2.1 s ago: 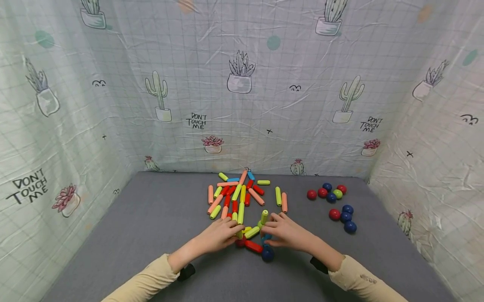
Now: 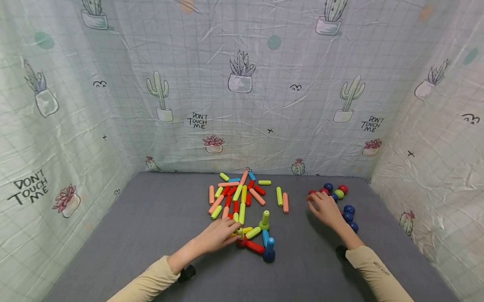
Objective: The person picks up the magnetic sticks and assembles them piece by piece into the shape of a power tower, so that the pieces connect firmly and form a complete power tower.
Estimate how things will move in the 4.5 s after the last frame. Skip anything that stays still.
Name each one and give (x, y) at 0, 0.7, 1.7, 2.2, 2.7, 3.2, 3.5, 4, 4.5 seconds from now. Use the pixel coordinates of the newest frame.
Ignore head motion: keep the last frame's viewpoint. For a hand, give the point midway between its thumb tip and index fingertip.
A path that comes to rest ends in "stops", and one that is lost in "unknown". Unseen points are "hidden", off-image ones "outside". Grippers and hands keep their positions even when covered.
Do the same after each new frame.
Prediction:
red magnetic ball: (312, 194) (310, 194) (267, 208) stops
red magnetic ball: (336, 215) (336, 215) (336, 215) (336, 215) (334, 214) (332, 214) (332, 214) (306, 214) (274, 231)
right hand: (307, 203) (308, 195) (264, 210) (286, 207) (324, 213) (328, 216) (329, 215) (301, 217) (268, 234)

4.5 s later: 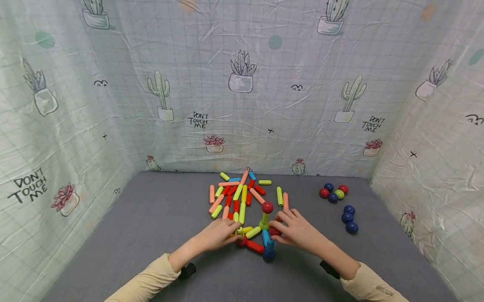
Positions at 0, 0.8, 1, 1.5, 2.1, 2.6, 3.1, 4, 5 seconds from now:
dark blue magnetic ball: (347, 217) hidden hidden hidden (254, 220) (240, 225) stops
long lime green magnetic stick: (280, 196) (280, 196) (280, 196) (280, 196) (280, 196) (280, 196) (280, 198) (279, 199) (249, 215)
left hand: (238, 237) (237, 238) (236, 238) (238, 237) (238, 237) (239, 234) (236, 232) (244, 228) (242, 226)
right hand: (268, 234) (316, 212) (334, 214) (336, 211) (250, 223) (237, 229) (259, 203) (278, 200) (248, 218)

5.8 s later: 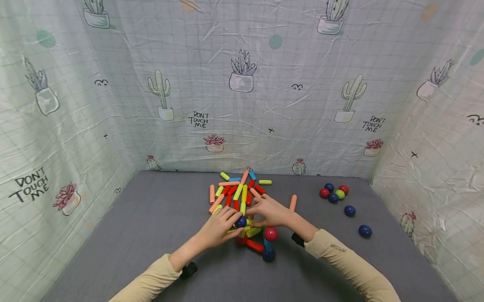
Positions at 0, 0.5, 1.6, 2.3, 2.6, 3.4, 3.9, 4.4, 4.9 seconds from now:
long salmon magnetic stick: (293, 203) (293, 203) (281, 216) (270, 224) hidden hidden hidden hidden hidden
left hand: (242, 224) (243, 222) (243, 222) (243, 221) (258, 234) (223, 208) (223, 220) (219, 227) (218, 220)
right hand: (247, 225) (250, 217) (279, 220) (269, 234) (266, 234) stops

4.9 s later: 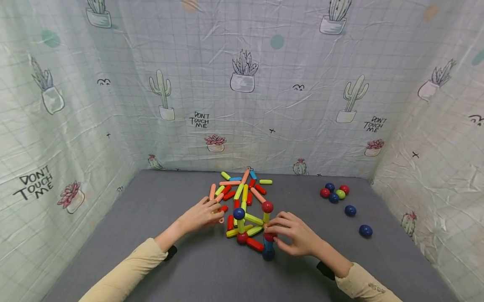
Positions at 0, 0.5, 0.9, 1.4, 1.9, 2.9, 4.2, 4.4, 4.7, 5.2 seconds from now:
red magnetic ball: (268, 207) (268, 207) (268, 207) (268, 207) (268, 207) (268, 207) (270, 209) (273, 203) (274, 195) (274, 194)
red magnetic ball: (269, 236) (269, 236) (270, 235) (270, 235) (270, 236) (273, 237) (278, 237) (287, 228) (294, 215) (294, 213)
dark blue magnetic ball: (239, 214) (239, 214) (239, 214) (239, 214) (240, 214) (245, 222) (249, 224) (257, 221) (265, 215) (263, 214)
long lime green magnetic stick: (254, 220) (254, 220) (254, 220) (254, 220) (254, 220) (258, 224) (259, 225) (266, 220) hidden hidden
long salmon magnetic stick: (219, 218) (241, 215) (260, 244) (257, 241) (256, 239) (260, 241) (262, 239) (270, 233) (279, 224) (278, 224)
triangular magnetic stick and ball tower base: (258, 239) (258, 239) (258, 239) (258, 239) (258, 239) (258, 239) (262, 242) (267, 236) (273, 228) (273, 228)
left hand: (219, 219) (239, 219) (251, 242) (251, 240) (250, 226) (250, 233) (249, 227) (256, 224) (249, 217) (232, 224)
right hand: (268, 237) (268, 237) (268, 237) (268, 238) (269, 238) (271, 239) (271, 240) (276, 230) (282, 218) (288, 213)

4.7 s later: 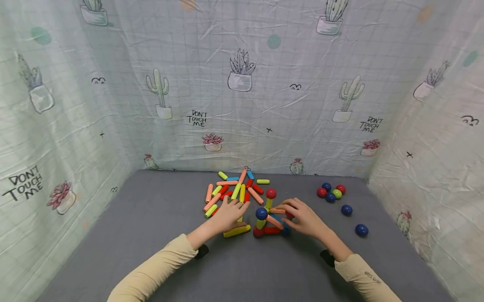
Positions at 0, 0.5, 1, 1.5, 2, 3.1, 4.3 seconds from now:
short red magnetic stick: hidden (229, 224) (237, 212) (279, 214) (278, 212) (274, 212) (274, 212)
short lime green magnetic stick: hidden (234, 218) (234, 218) (234, 218) (234, 218) (234, 218) (236, 204)
left hand: (246, 216) (229, 223) (238, 215) (278, 216) (277, 215) (231, 215) (237, 209)

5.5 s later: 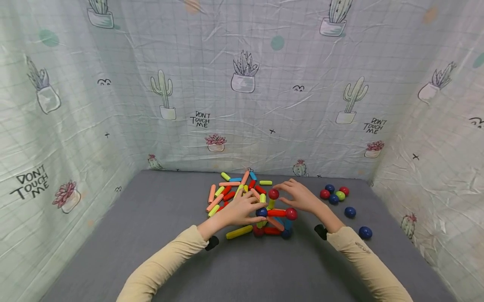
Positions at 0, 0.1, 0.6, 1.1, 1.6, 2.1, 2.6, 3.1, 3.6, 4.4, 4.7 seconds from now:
red magnetic ball: (274, 194) (274, 194) (272, 193) (286, 197) (291, 213) stops
red magnetic ball: (292, 214) (292, 214) (292, 214) (283, 219) (267, 224) stops
dark blue magnetic ball: (262, 213) (262, 213) (262, 213) (260, 200) (265, 199) stops
long salmon magnetic stick: (275, 223) (275, 223) (275, 223) (268, 220) (260, 225) hidden hidden hidden hidden hidden hidden
short red magnetic stick: (277, 213) (277, 213) (277, 213) (271, 209) (265, 210) stops
short lime green magnetic stick: (262, 200) (266, 200) (267, 201) (273, 198) (278, 206) stops
short red magnetic stick: (249, 200) (249, 200) (249, 200) (249, 200) (249, 200) (250, 201) (265, 208) (285, 218) (285, 218) (284, 217) (279, 219)
long yellow magnetic stick: (239, 232) (239, 232) (239, 232) (240, 221) (245, 214) stops
left hand: (265, 213) (265, 213) (266, 214) (259, 202) (253, 198) (248, 205) (252, 197) (285, 220) (286, 221) (283, 219) (242, 206)
right hand: (276, 196) (275, 196) (272, 194) (281, 200) (288, 216) stops

